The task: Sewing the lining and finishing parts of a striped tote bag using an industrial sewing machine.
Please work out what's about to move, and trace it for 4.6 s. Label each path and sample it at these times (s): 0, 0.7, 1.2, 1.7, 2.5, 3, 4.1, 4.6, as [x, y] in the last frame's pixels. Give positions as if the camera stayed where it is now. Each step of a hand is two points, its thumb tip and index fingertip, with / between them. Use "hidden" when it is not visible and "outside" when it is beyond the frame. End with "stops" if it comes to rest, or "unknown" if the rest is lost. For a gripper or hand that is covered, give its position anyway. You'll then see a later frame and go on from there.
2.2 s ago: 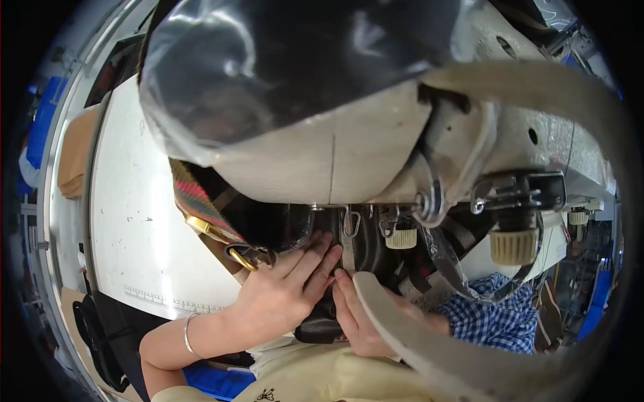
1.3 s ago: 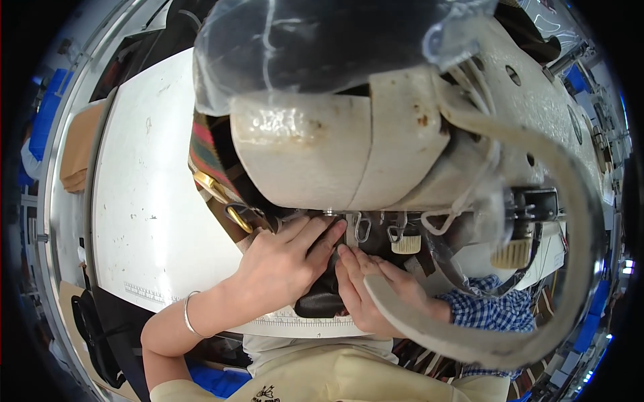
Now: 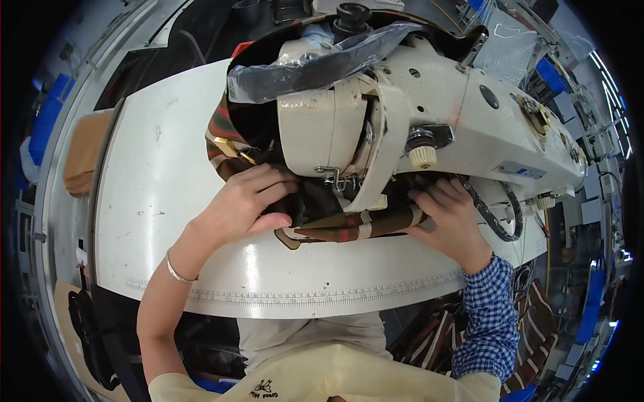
brown striped tote bag: [312, 206] [315, 237] [304, 218] [309, 210] [328, 227] [321, 220] [304, 230] [275, 229]
left hand: [295, 225]/[291, 194] [273, 308]/[283, 295] [292, 271]/[307, 245] [286, 252]/[300, 225] [290, 263]/[294, 249] [285, 274]/[293, 254] [302, 280]/[315, 265] [297, 302]/[314, 272]
right hand: [405, 226]/[415, 201] [376, 299]/[375, 292] [356, 278]/[341, 245] [364, 269]/[352, 236] [412, 223]/[420, 197] [459, 259]/[485, 223] [351, 291]/[344, 272] [350, 301]/[348, 280]

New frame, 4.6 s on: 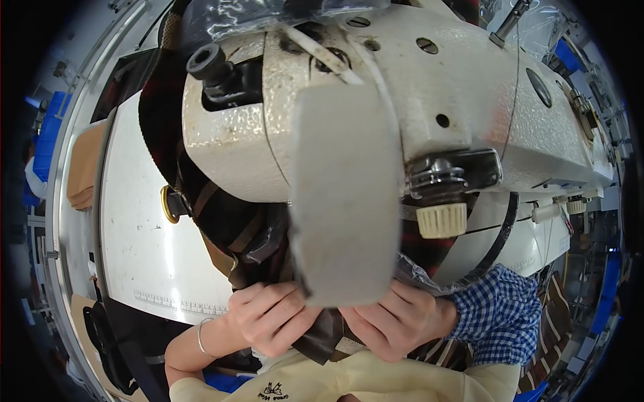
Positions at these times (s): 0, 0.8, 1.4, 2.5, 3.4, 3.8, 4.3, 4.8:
brown striped tote bag: [272, 241] [300, 242] [315, 241] [310, 224] [320, 250] [334, 244] [376, 217] [328, 213]
left hand: [300, 316]/[316, 287] [310, 315]/[328, 294] [297, 309]/[305, 280] [317, 279]/[331, 240] [314, 241]/[325, 208] [315, 231]/[323, 203] [315, 226]/[323, 202] [290, 265]/[311, 255]
right hand: [355, 317]/[353, 295] [355, 310]/[347, 285] [352, 298]/[346, 281] [361, 300]/[350, 278] [357, 265]/[342, 244] [408, 259]/[439, 190] [557, 222]/[542, 206] [379, 264]/[354, 261]

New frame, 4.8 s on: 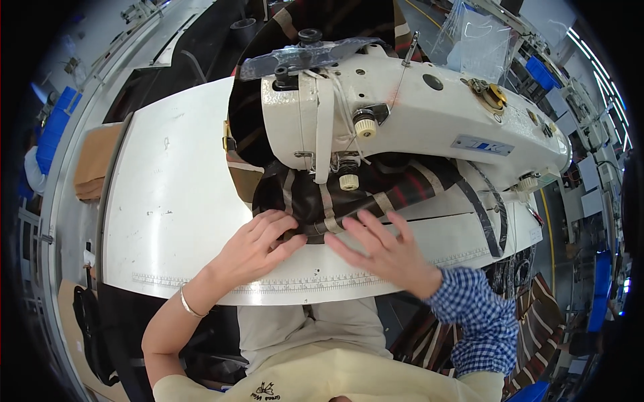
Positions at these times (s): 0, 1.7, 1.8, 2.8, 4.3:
brown striped tote bag: [317, 201] [291, 209] [292, 209] [295, 214] [299, 221]
left hand: [285, 247]/[304, 232] [292, 268]/[302, 246] [292, 266]/[301, 245] [302, 270]/[311, 251] [315, 275]/[323, 238]
right hand: [359, 244]/[338, 234] [341, 264]/[323, 246] [341, 265]/[323, 247] [339, 272]/[332, 258] [343, 297]/[336, 279]

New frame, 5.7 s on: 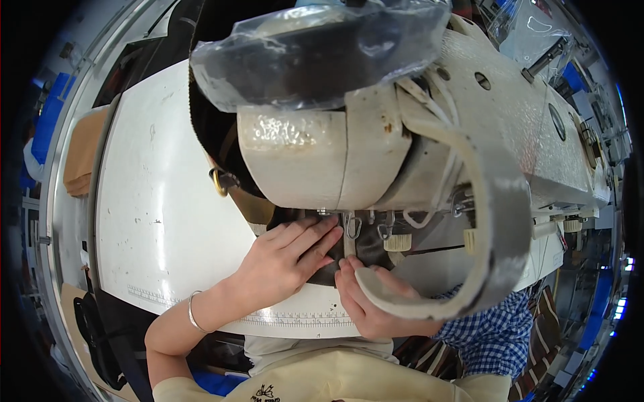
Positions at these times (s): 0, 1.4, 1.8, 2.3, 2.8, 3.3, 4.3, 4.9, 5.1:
brown striped tote bag: [322, 236] [310, 222] [308, 214] [293, 173] [279, 129] [265, 86] outside [195, 34] [177, 45]
left hand: [320, 263]/[333, 228] [300, 251]/[323, 224] [294, 240]/[321, 215] [291, 227]/[316, 200] [289, 218]/[311, 201] [294, 208]/[317, 191] [323, 111]/[300, 81] [300, 143]/[296, 145] [310, 139]/[308, 132]
right hand: [356, 297]/[351, 274] [354, 256]/[343, 226] [354, 248]/[348, 225] [351, 240]/[363, 228] [369, 226]/[370, 215] [376, 205]/[371, 208] [455, 235]/[456, 211] [438, 57]/[433, 38] [448, 2]/outside

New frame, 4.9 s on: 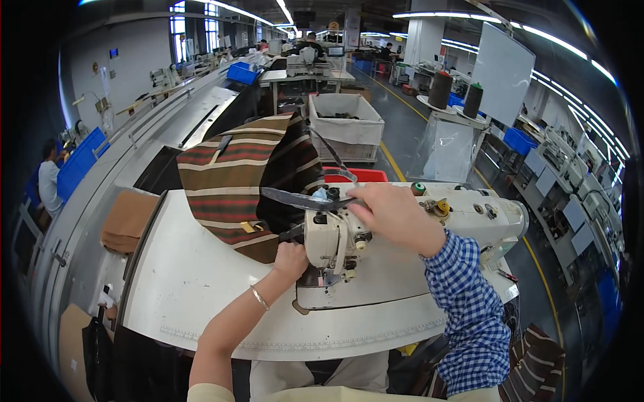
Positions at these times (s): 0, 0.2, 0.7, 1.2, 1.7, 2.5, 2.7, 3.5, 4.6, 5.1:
brown striped tote bag: [252, 181] [241, 184] [198, 157] [172, 283] [214, 314] [209, 335] [207, 339] [207, 127] hidden hidden
left hand: [299, 256]/[296, 257] [306, 253]/[304, 249] [166, 136]/[165, 142] [75, 162]/[81, 163] [194, 346]/[167, 303] [86, 296]/[93, 299] [79, 294]/[87, 295] [177, 10]/[162, 12] unknown
right hand: [356, 204]/[356, 197] [356, 186]/[352, 179] [343, 301]/[325, 282] [271, 316]/[280, 270] [292, 303]/[291, 298] [283, 302]/[294, 297] [281, 306]/[294, 301] [321, 350]/[318, 336] unknown

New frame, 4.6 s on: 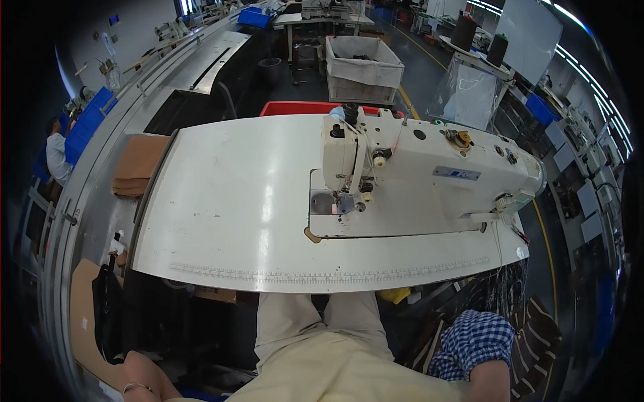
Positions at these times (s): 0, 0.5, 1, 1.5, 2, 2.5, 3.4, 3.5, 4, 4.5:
brown striped tote bag: [533, 347] [533, 347] [533, 347] [537, 342] [544, 388] [512, 378] [219, 263] [167, 280] [164, 318] [171, 286]
right hand: outside [355, 298]/[353, 284] [457, 317]/[462, 307] [539, 353]/[539, 353] unknown

